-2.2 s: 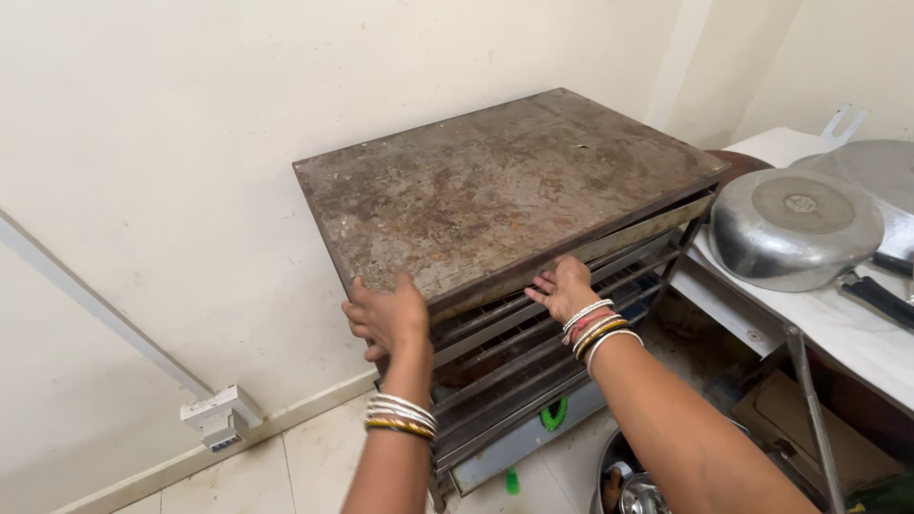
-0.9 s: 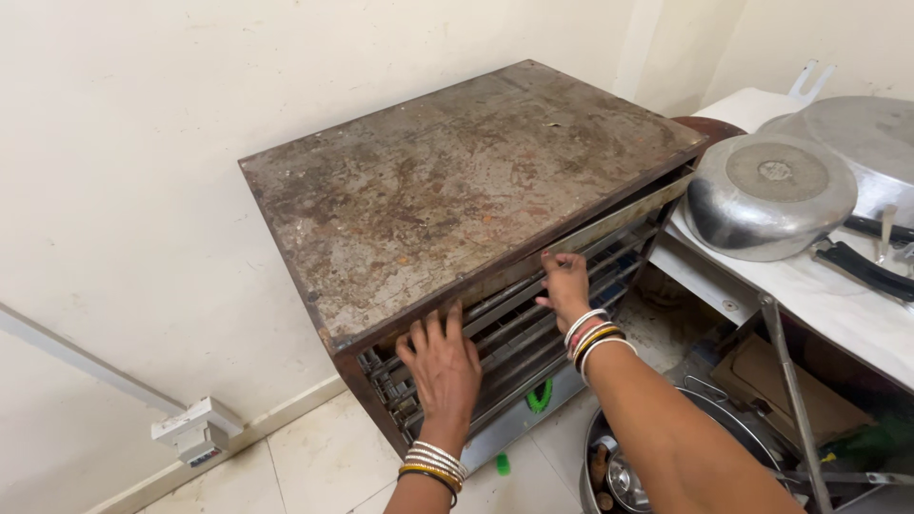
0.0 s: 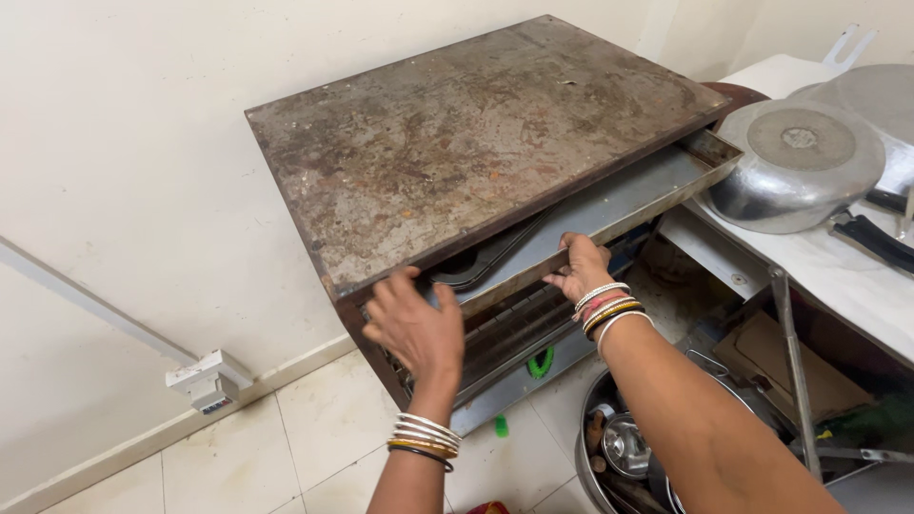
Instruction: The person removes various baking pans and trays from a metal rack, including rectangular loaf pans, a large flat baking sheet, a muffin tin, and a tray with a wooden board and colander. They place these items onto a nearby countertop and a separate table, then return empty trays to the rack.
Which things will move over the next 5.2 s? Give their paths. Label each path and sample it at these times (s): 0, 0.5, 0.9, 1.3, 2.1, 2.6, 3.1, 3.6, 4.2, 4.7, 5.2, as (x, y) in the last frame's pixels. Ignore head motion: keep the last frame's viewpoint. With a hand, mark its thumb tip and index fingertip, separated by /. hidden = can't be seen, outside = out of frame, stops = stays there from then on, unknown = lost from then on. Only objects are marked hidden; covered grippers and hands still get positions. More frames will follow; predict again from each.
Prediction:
rusty metal baking tray with muffin tin: (586, 221) (577, 254) (595, 277) (610, 305) (724, 391) (763, 432) (812, 414) (851, 254) (812, 119) (843, 74) (865, 95)
left hand: (442, 286)/(411, 273) (406, 327)/(345, 330) (427, 350)/(431, 357) (448, 402)/(450, 395) outside/(530, 493) outside outside (629, 331)/(626, 322) (626, 137)/(627, 145) (681, 92)/(682, 105) (742, 112)/(734, 122)
right hand: (561, 240)/(569, 243) (588, 285)/(605, 284) (643, 323)/(648, 318) (682, 353)/(690, 346) (842, 458)/(838, 441) (896, 512)/(897, 489) outside outside outside outside outside

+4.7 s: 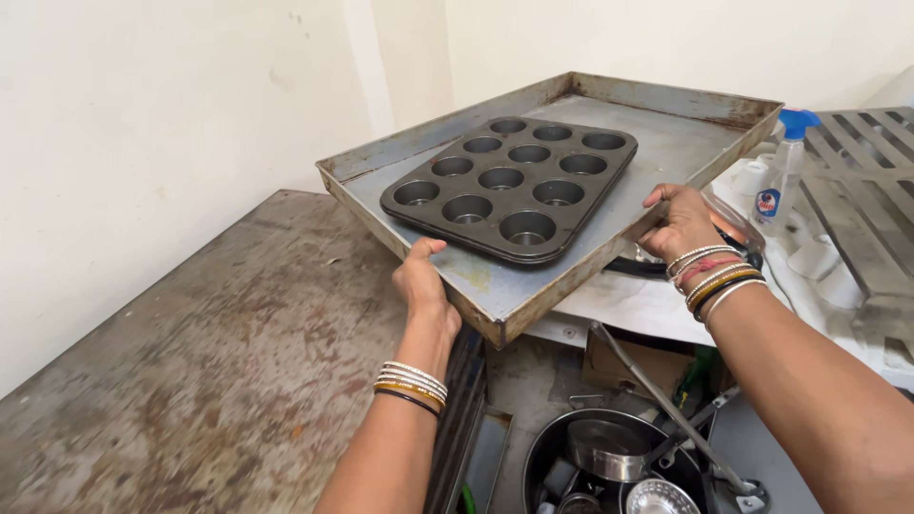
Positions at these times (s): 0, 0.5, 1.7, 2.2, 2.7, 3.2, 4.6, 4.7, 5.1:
rusty metal baking tray with muffin tin: (543, 174) (559, 169) (565, 175) (567, 175) (561, 166) stops
silver tray with loaf pans and round tins: hidden hidden hidden hidden hidden hidden (419, 465) (419, 465) (405, 483)
left hand: (437, 239)/(444, 243) (491, 214)/(490, 219) (522, 206)/(510, 221) (523, 197)/(520, 212) (512, 196)/(483, 214) (517, 200)/(490, 205) outside outside outside
right hand: (648, 199)/(638, 191) (650, 187)/(654, 186) (645, 192)/(641, 187) (645, 191)/(639, 192) (634, 182)/(636, 189) (624, 180)/(632, 185) (442, 402)/(438, 407) (418, 419)/(424, 416) (394, 436)/(405, 426)

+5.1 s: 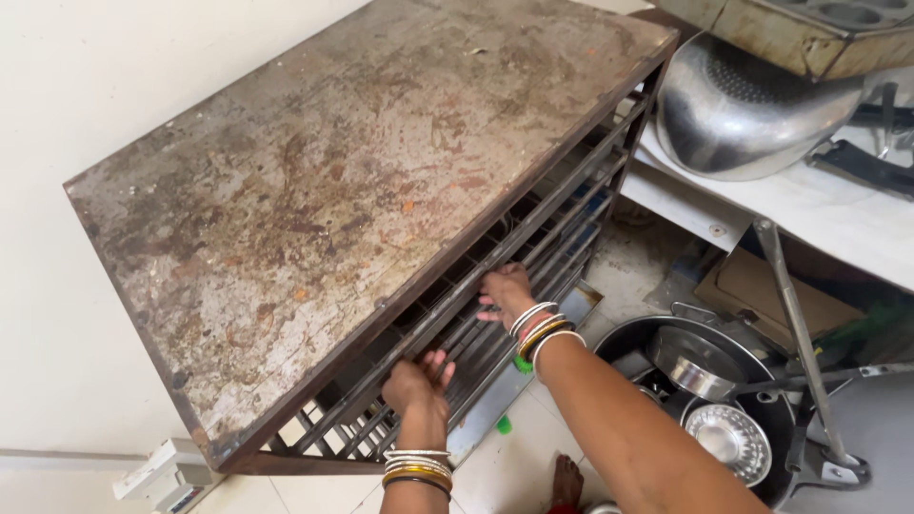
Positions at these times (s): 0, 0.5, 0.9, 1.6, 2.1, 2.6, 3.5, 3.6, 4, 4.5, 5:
silver tray with loaf pans and round tins: (478, 317) (490, 297) (495, 301) (509, 324) (545, 325) (564, 326) (578, 359) (585, 365) (600, 376) (654, 451) outside
left hand: (402, 358)/(421, 352) (421, 362)/(439, 363) (441, 378)/(466, 388) (359, 429)/(372, 434) (420, 449)/(408, 455) (421, 448)/(401, 449) (443, 507)/(434, 494) outside/(441, 504) outside outside outside
right hand: (480, 276)/(492, 272) (503, 286)/(523, 269) (527, 295)/(537, 286) (566, 318)/(571, 304) (613, 343)/(613, 336) (652, 368)/(656, 369) (701, 364)/(680, 362) (712, 380)/(691, 373) (738, 389)/(721, 382) (820, 496)/(797, 472) outside

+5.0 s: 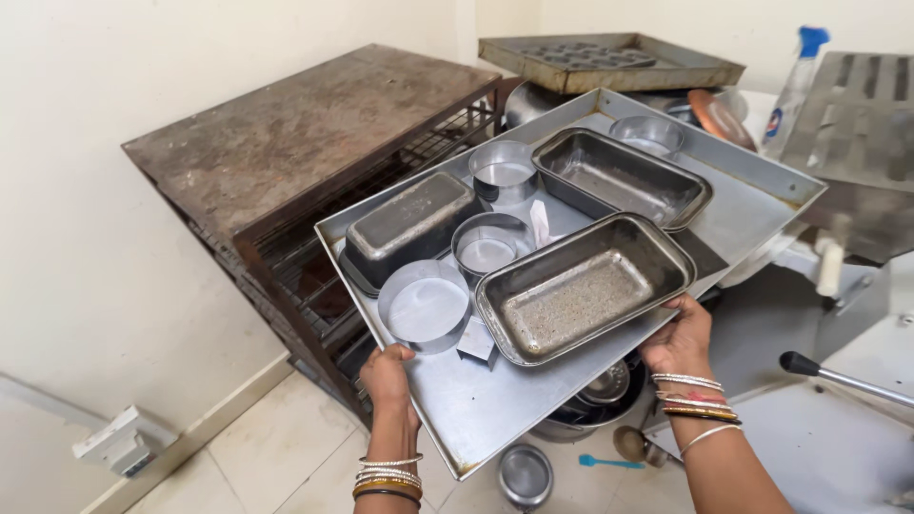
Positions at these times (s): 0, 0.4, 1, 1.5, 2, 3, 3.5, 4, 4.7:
silver tray with loaf pans and round tins: (550, 257) (579, 188) (583, 73) (578, 46) (579, 40) (584, 39) (583, 34) stops
left hand: (406, 350)/(406, 350) (412, 260)/(412, 263) (458, 141)/(457, 147) (489, 88)/(488, 97) (509, 70)/(509, 78) (529, 62)/(516, 81) (525, 47)/(512, 76) (521, 43)/(507, 76) (518, 60)/(501, 79)
right hand: (671, 299)/(662, 286) (717, 202)/(719, 211) (703, 103)/(698, 102) (695, 85)/(687, 87) (695, 88)/(693, 93) (698, 83)/(687, 91) (687, 76)/(673, 86) (671, 66)/(662, 74) (631, 53)/(640, 79)

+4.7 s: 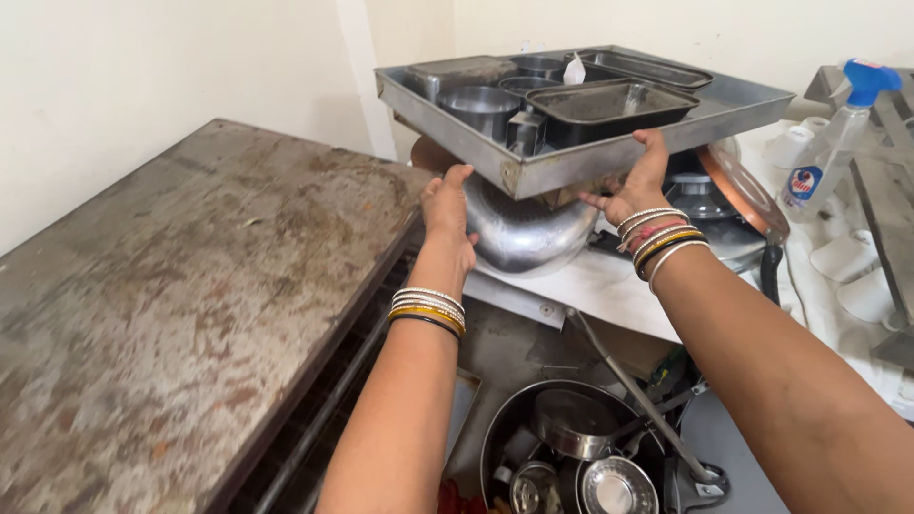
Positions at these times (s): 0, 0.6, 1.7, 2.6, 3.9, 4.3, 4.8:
silver tray with loaf pans and round tins: (571, 109) (589, 139) stops
dark twelve-cup muffin tin: hidden hidden hidden (438, 425) (828, 135) (629, 74) (587, 85)
left hand: (468, 165)/(438, 179) (463, 300)/(439, 302) (306, 499)/(306, 497) outside (658, 207)/(652, 226) (506, 108)/(507, 125) (491, 93)/(493, 111)
right hand: (636, 133)/(635, 156) (520, 264)/(520, 261) (387, 439)/(378, 448) (490, 426)/(501, 446) outside/(908, 203) (709, 104)/(682, 108) (661, 103)/(642, 111)

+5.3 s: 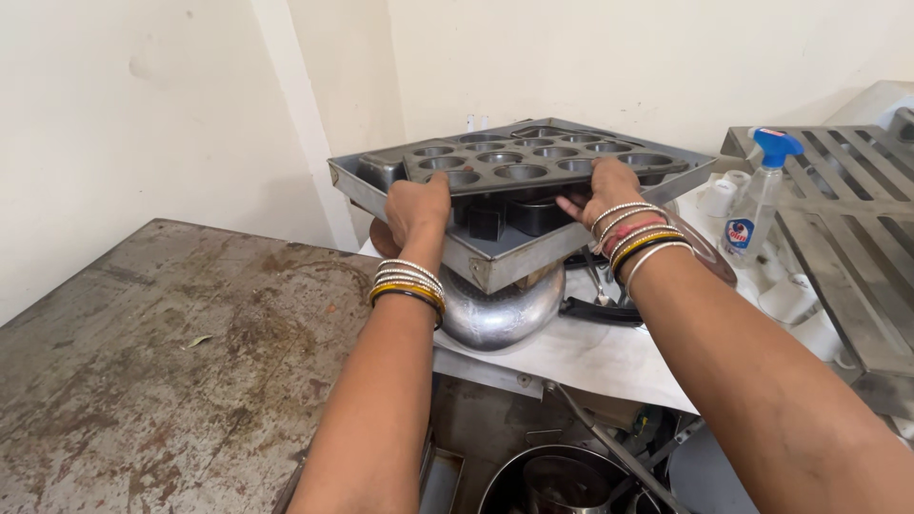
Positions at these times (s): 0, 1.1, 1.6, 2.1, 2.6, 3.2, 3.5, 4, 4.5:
left hand: (440, 170)/(423, 194) (429, 206)/(422, 220) (436, 317)/(433, 323) outside outside outside outside outside outside
right hand: (598, 162)/(587, 160) (599, 184)/(600, 202) (576, 255)/(572, 265) (476, 418)/(472, 421) outside outside outside outside outside

